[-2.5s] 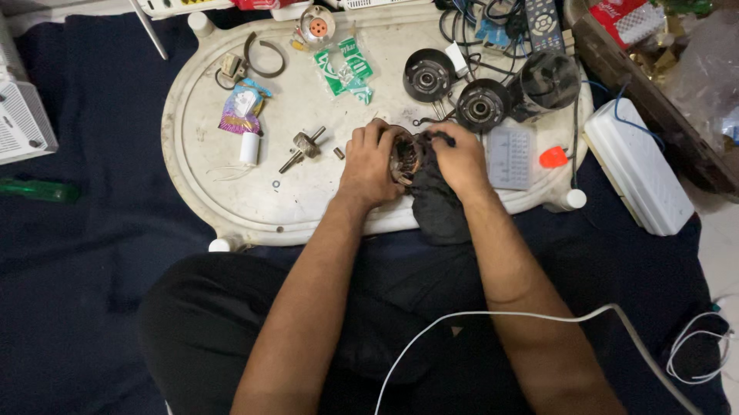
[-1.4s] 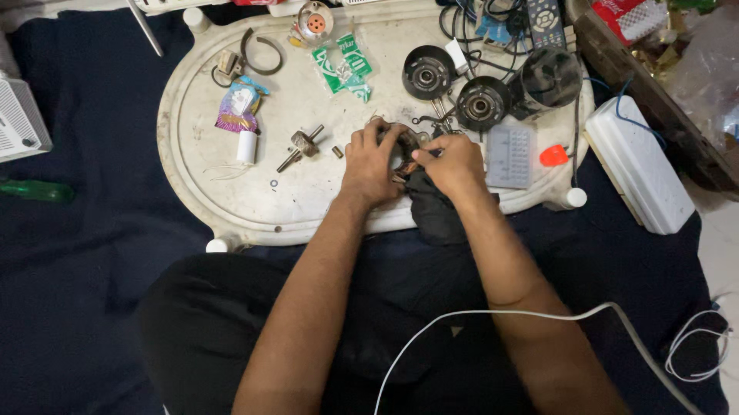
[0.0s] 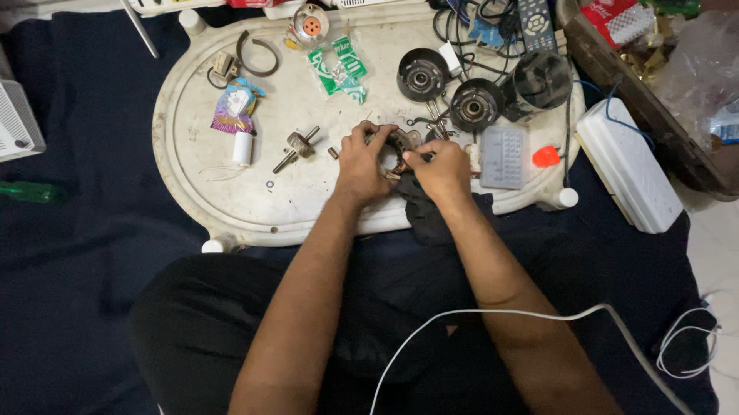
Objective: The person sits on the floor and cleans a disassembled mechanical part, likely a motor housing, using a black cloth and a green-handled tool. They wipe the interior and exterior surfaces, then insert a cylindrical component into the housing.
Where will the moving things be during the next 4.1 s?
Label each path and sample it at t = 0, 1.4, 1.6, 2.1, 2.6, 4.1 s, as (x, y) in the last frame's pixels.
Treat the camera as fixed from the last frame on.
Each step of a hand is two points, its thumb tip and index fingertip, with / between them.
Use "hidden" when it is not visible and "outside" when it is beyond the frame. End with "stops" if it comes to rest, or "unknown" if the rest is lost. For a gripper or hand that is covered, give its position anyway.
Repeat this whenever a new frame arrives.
black cloth: (427, 210) (430, 211) (432, 211) (429, 210) (430, 211) (442, 209)
left hand: (396, 184)/(394, 129) (407, 177)/(376, 122) (400, 178)/(377, 120) (397, 157)/(376, 118) (397, 160)/(380, 119) (400, 174)/(385, 127)
right hand: (409, 158)/(421, 154) (415, 158)/(422, 151) (419, 147)/(424, 140) (414, 151)/(419, 152) (404, 163)/(401, 151) (426, 154)/(426, 151)

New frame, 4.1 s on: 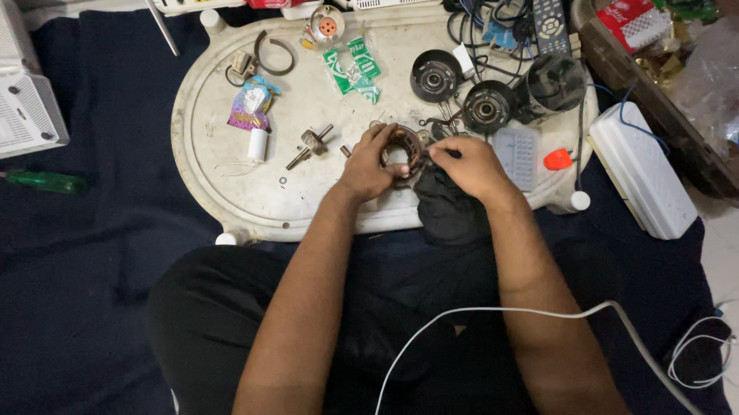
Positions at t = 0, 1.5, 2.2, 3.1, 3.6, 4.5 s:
right hand: (433, 153)/(433, 150) (413, 161)/(421, 152) (412, 156)/(424, 152) (421, 156)/(434, 153) stops

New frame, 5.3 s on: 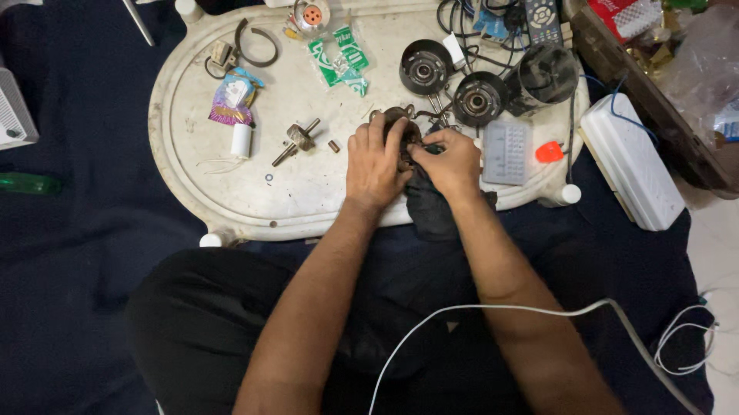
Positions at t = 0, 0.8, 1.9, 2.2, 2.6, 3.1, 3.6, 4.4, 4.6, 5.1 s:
left hand: (407, 175)/(404, 117) (409, 178)/(407, 118) (409, 176)/(413, 120) (408, 177)/(406, 117) (410, 174)/(408, 117) (408, 170)/(408, 116) (405, 167)/(412, 117) (406, 167)/(421, 123) stops
right hand: (413, 149)/(427, 143) (410, 156)/(424, 157) (412, 157)/(416, 160) (425, 135)/(432, 138) (421, 148)/(429, 140) (419, 136)/(429, 132) (409, 145)/(423, 142) (411, 140)/(429, 146) (415, 139)/(431, 143) (415, 143)/(432, 140)

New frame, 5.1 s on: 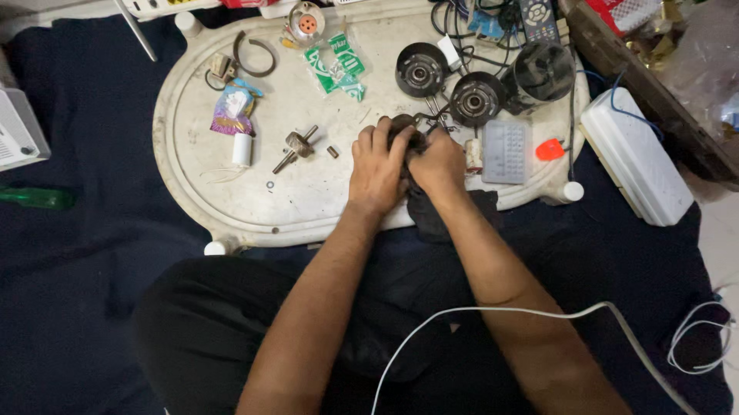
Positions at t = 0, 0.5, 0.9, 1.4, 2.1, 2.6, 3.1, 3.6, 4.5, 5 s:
round motor stator with copper windings: (410, 141) (410, 141) (410, 141) (409, 141) (398, 144) (385, 145) (379, 145) (378, 145) (382, 142) (404, 142)
black cloth: (426, 213) (425, 214) (426, 215) (425, 214) (435, 208) (443, 183) (434, 181) (436, 183) (422, 194) (427, 201)
left hand: (403, 179)/(411, 126) (405, 178)/(413, 128) (404, 172)/(415, 126) (402, 179)/(413, 128) (402, 181)/(397, 123) (399, 171)/(379, 122) (399, 174)/(368, 122) (396, 171)/(368, 121) (395, 166)/(375, 116) (410, 181)/(413, 122)
right hand: (409, 146)/(426, 141) (411, 141)/(425, 142) (408, 142)/(426, 144) (410, 141)/(424, 144) (405, 161)/(408, 158) (465, 124)/(453, 121) (465, 118)/(447, 125) (471, 118)/(453, 136) (395, 151)/(408, 134) (408, 140)/(420, 121)

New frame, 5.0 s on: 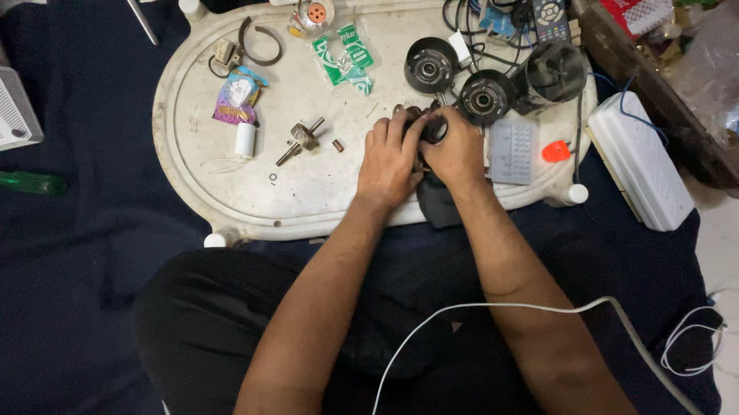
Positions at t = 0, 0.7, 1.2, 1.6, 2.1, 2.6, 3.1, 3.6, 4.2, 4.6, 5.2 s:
round motor stator with copper windings: (415, 136) (415, 136) (401, 141) (395, 139) (393, 132) (389, 130) (376, 133) (376, 129) (388, 133) (397, 131) (402, 130)
black cloth: (435, 197) (434, 199) (444, 181) (451, 175) (439, 173) (425, 182) (422, 197) (420, 208) (421, 216) stops
left hand: (418, 176)/(425, 116) (415, 176)/(426, 118) (412, 171)/(400, 113) (409, 161)/(379, 106) (399, 134)/(390, 129) (365, 113)/(377, 125) (337, 113)/(342, 120) (372, 118)/(348, 105) (377, 134)/(358, 115) (390, 138)/(375, 115) (393, 137)/(379, 113)
right hand: (418, 134)/(432, 115) (422, 135)/(433, 120) (440, 127)/(445, 113) (493, 102)/(488, 98) (446, 124)/(453, 117) (422, 125)/(416, 111) (400, 152)/(393, 136) (400, 167)/(389, 137) (398, 178)/(392, 154) (399, 177)/(396, 152) (401, 179)/(399, 154)

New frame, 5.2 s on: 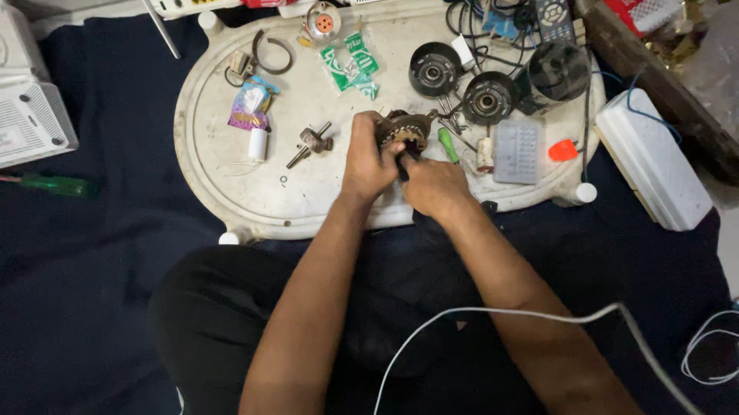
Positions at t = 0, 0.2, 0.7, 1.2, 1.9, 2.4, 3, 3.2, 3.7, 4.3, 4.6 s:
black cloth: (430, 224) (426, 225) (429, 230) (424, 228) (415, 225) (414, 228) (441, 207) (448, 190) (433, 191) (434, 199) (436, 198)
left hand: (396, 144)/(382, 122) (394, 143)/(379, 119) (393, 144)/(377, 129) (392, 145)/(375, 129) (391, 145)/(376, 130) (391, 146)/(375, 131) (393, 143)/(374, 123) (395, 140)/(372, 111) (397, 142)/(391, 112) (410, 168)/(391, 114) (413, 168)/(393, 114)
right hand: (406, 184)/(403, 161) (406, 188)/(404, 160) (404, 191)/(406, 165) (402, 194)/(401, 168) (389, 181)/(389, 158) (388, 185)/(388, 162) (437, 145)/(434, 150) (465, 117)/(460, 120) (427, 137)/(439, 113) (437, 142)/(439, 129) (450, 138)/(454, 133)

